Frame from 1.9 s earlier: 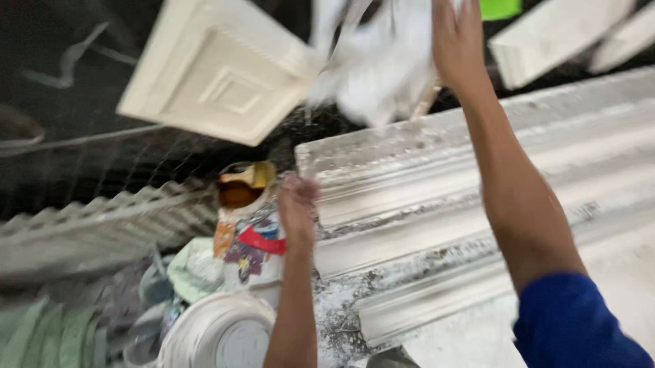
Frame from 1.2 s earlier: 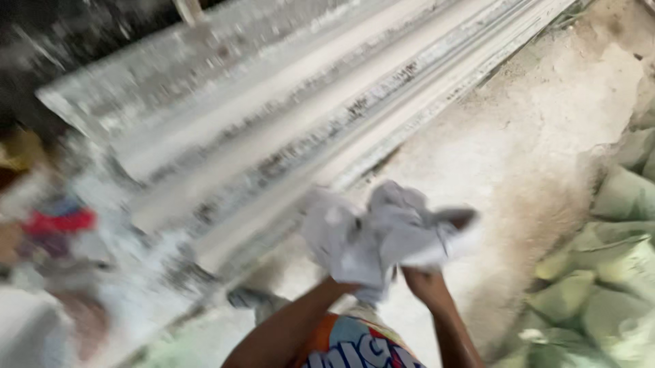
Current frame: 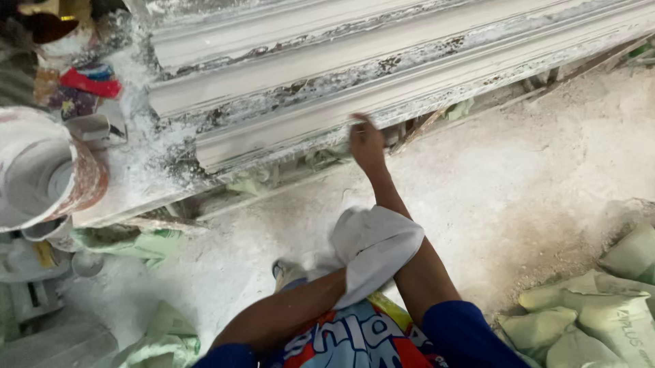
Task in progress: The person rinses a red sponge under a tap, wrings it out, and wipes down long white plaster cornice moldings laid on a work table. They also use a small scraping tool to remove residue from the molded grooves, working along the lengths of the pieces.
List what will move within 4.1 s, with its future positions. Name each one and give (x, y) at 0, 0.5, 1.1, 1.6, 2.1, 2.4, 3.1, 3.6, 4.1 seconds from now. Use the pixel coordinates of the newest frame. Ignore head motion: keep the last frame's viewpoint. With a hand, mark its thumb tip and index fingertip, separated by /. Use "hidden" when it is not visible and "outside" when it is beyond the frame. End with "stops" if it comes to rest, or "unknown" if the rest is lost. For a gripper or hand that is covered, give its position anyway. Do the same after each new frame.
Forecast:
white cloth: (374, 248) (322, 167) (292, 243) (262, 247) (320, 234) (316, 165) (323, 203) (282, 211) (325, 163)
left hand: (424, 265)/(430, 248) (364, 178)/(363, 169) (347, 259)/(355, 243) (278, 245)/(279, 237) (373, 256)/(376, 239) (364, 195)/(362, 178) (355, 180)/(351, 152) (317, 212)/(305, 180) (264, 202)/(244, 172)
right hand: (360, 117)/(359, 106) (364, 177)/(345, 175) (287, 212)/(268, 211) (287, 254)/(281, 253) (320, 32)/(314, 22) (360, 89)/(348, 80) (332, 201)/(315, 192) (312, 162)/(306, 156) (331, 134)/(322, 128)

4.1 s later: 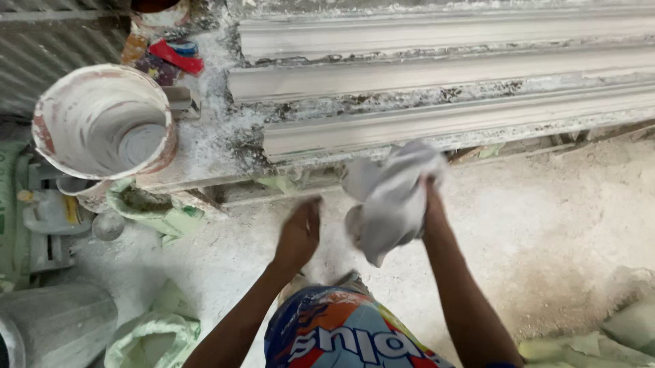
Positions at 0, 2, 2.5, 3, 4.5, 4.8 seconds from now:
white cloth: (394, 199) hidden outside hidden hidden hidden
plaster-coated bucket: (105, 125) (105, 125) (105, 125) (105, 125) (103, 116) (84, 101)
curved metal scraper plate: (182, 101) hidden hidden hidden (167, 51) (39, 78)
right hand: (407, 173)/(394, 165) outside (350, 38)/(342, 34) (321, 67)/(311, 68) (205, 70)/(197, 63) (84, 100)/(79, 93)

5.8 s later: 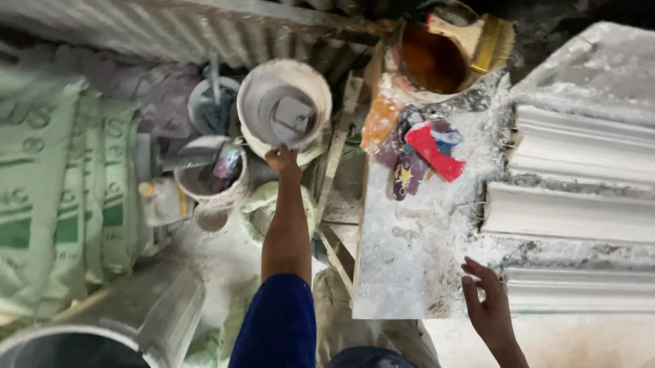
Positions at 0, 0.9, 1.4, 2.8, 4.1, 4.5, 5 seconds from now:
plaster-coated bucket: (285, 105) (293, 122) stops
curved metal scraper plate: (292, 116) (309, 125) stops
small scraping knife: hidden (367, 125) (366, 257) (469, 293) (477, 302) (476, 285) (473, 269)
left hand: (279, 135)/(276, 137) (375, 171)/(363, 146) (347, 266)/(335, 242) (468, 311)/(462, 301) (477, 315)/(474, 296) (475, 301)/(471, 292) (473, 286)/(468, 280)
right hand: (464, 278)/(466, 260) (452, 269)/(446, 255) (356, 248)/(361, 267) (483, 278)/(473, 273) (520, 287)/(504, 286) (521, 275)/(523, 278) (518, 279)/(518, 272)

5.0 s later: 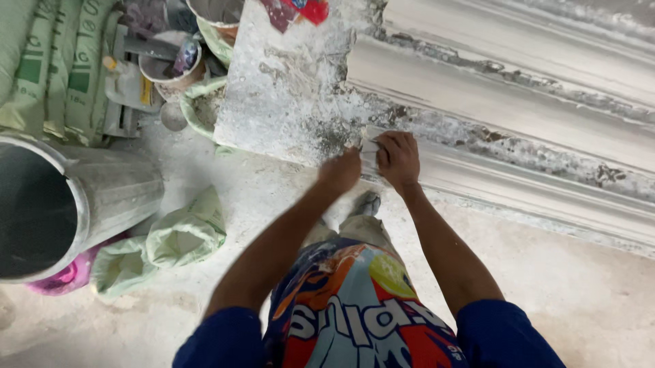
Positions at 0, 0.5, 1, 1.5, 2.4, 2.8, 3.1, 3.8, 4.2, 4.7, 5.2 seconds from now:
small scraping knife: (356, 149) (350, 146) hidden hidden (353, 101) (349, 96) (351, 93) (353, 87) (355, 81) (355, 79) (340, 95)
left hand: (353, 165)/(352, 162) (353, 159)/(351, 153) (358, 148)/(356, 142) (361, 148)/(357, 145) (351, 120)/(346, 112) (350, 116)/(346, 108) (360, 99)/(356, 100) (350, 107)/(348, 104) (350, 98)/(347, 97) (353, 93)/(351, 93) (344, 92)/(339, 91)
right hand: (382, 148)/(380, 139) (381, 153)/(379, 145) (376, 154)/(373, 143) (378, 155)/(376, 147) (336, 66)/(340, 69) (371, 38)/(369, 52) (372, 40)/(379, 53) (369, 62)/(371, 57) (372, 60)/(374, 56) (371, 62)/(373, 59) (370, 70)/(376, 68)

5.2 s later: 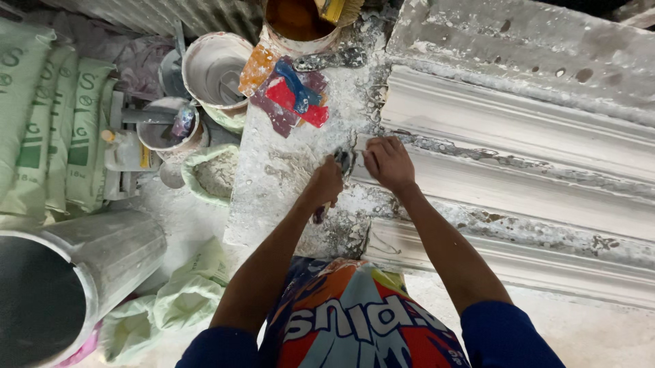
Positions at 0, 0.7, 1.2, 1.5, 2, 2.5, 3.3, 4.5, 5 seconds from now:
small scraping knife: (337, 172) (346, 168) (345, 164) (334, 167) (395, 173) (459, 161) (392, 147) (453, 166) (470, 161)
left hand: (340, 170)/(335, 167) (344, 188)/(341, 181) (342, 167)/(338, 162) (349, 153)/(343, 144) (396, 182)/(388, 167) (438, 164)/(436, 163) (400, 156)/(394, 147) (455, 169)/(451, 165) (469, 168)/(466, 164)
right hand: (365, 154)/(370, 152) (373, 165)/(379, 172) (372, 170)/(373, 170) (373, 166)/(372, 156) (402, 198)/(405, 173) (473, 167)/(456, 157) (409, 205)/(410, 172) (490, 234)/(509, 219) (505, 246)/(520, 230)

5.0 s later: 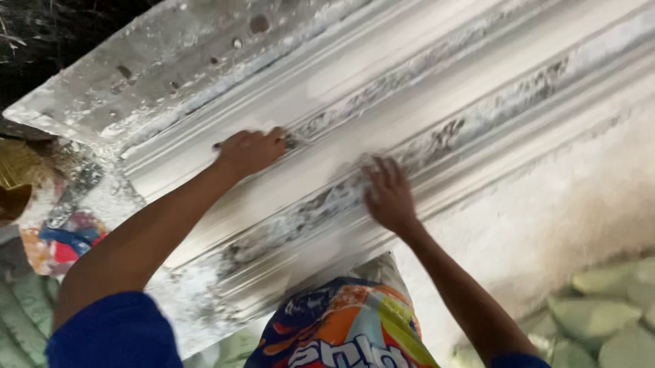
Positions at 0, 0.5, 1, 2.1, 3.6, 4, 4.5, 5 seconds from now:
small scraping knife: (278, 141) (309, 125) (400, 77) (522, 2) outside outside outside outside
left hand: (281, 148)/(281, 144) (314, 132)/(313, 125) (403, 81)/(396, 83) (517, 13)/(517, 12) outside outside outside outside
right hand: (369, 185)/(368, 163) (459, 129)/(471, 101) (461, 130)/(471, 104) (633, 31)/(646, 5) outside outside outside outside

